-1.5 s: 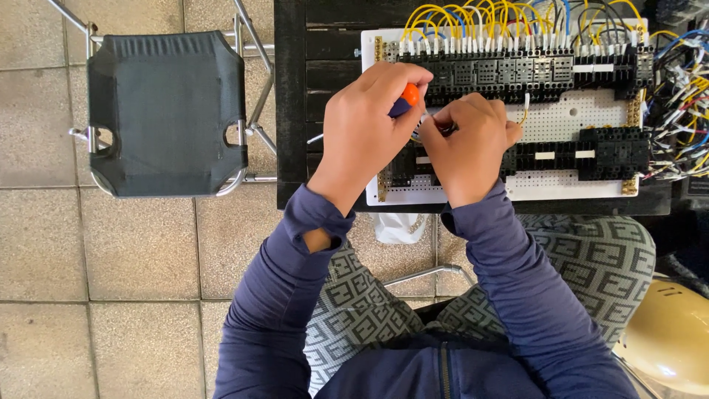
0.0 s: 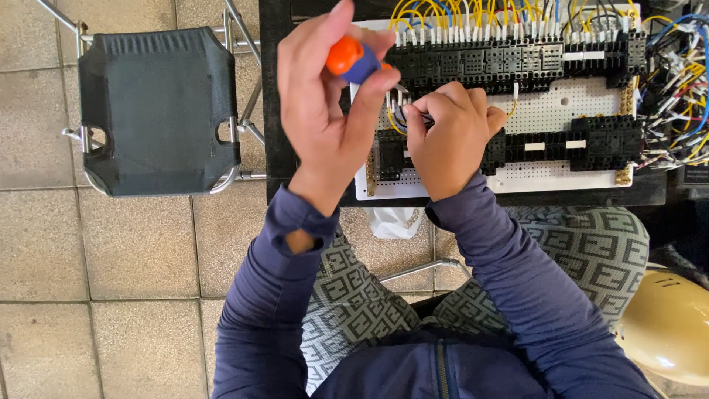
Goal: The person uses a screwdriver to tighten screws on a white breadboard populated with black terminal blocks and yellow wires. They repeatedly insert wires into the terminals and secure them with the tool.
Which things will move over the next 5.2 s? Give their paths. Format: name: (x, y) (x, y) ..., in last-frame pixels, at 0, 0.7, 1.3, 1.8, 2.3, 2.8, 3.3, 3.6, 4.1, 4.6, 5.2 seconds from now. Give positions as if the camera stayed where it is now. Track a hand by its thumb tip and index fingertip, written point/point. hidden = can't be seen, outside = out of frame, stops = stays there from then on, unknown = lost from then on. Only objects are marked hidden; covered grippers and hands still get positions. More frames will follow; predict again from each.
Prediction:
orange and blue screwdriver: (356, 62) (411, 48) (436, 38) (455, 56) (456, 56) (465, 45) (458, 63) (457, 46) (469, 28) (451, 75) (460, 49)
left hand: (384, 74)/(342, 16) (438, 62)/(415, 9) (446, 54)/(455, 1) (461, 51)/(485, 9) (472, 56)/(487, 24) (463, 65)/(485, 21) (491, 72)/(494, 19) (447, 56)/(479, 15) (470, 32)/outside (458, 78)/(474, 50) (466, 55)/(486, 12)
right hand: (409, 109)/(419, 122) (420, 112)/(422, 121) (431, 120)/(429, 119) (429, 105)/(428, 104) (431, 110)/(430, 103) (429, 105)/(428, 117) (436, 106)/(435, 113) (429, 114)/(433, 122) (439, 115)/(443, 122) (450, 92)/(470, 63) (448, 105)/(453, 98)

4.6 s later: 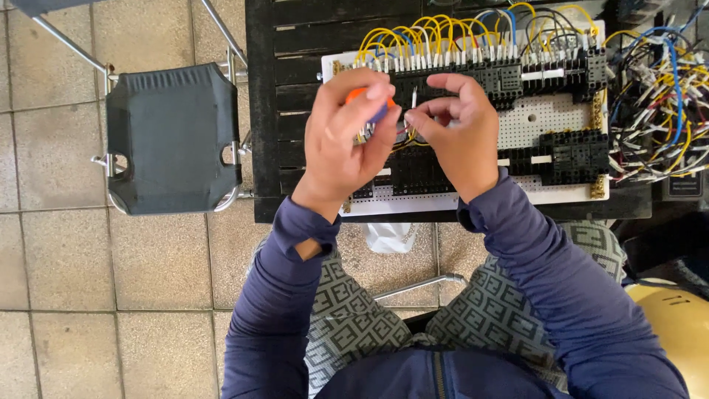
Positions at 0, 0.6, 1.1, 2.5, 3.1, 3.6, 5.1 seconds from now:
orange and blue screwdriver: (372, 107) (386, 83) (410, 63) (424, 77) (428, 76) (435, 52) (420, 75)
left hand: (387, 108)/(379, 88) (397, 87)/(396, 53) (432, 76)/(444, 48) (425, 78)/(444, 45) (439, 79)/(449, 46) (423, 74)/(451, 50) (405, 76)/(442, 57)
right hand: (410, 115)/(426, 88) (411, 126)/(416, 119) (416, 130)/(421, 136) (416, 129)/(424, 139) (419, 129)/(424, 139) (417, 129)/(425, 142) (413, 126)/(421, 137)

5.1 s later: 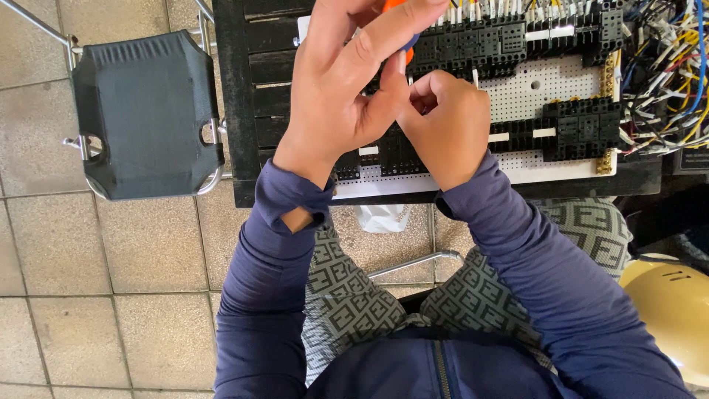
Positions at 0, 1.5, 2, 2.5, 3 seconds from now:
orange and blue screwdriver: (403, 35) (407, 43) (411, 30) (411, 23) (427, 24)
short wire with white ferrule: (411, 91) (420, 107) (406, 100) (394, 94) hidden
left hand: (386, 38)/(428, 9) (436, 37)/(434, 3) (428, 35)/outside (398, 39)/outside (421, 45)/outside
right hand: (401, 99)/(410, 111) (402, 94)/(417, 107) (405, 98)/(413, 101) (397, 90)/(404, 96) (387, 109)/(408, 101)

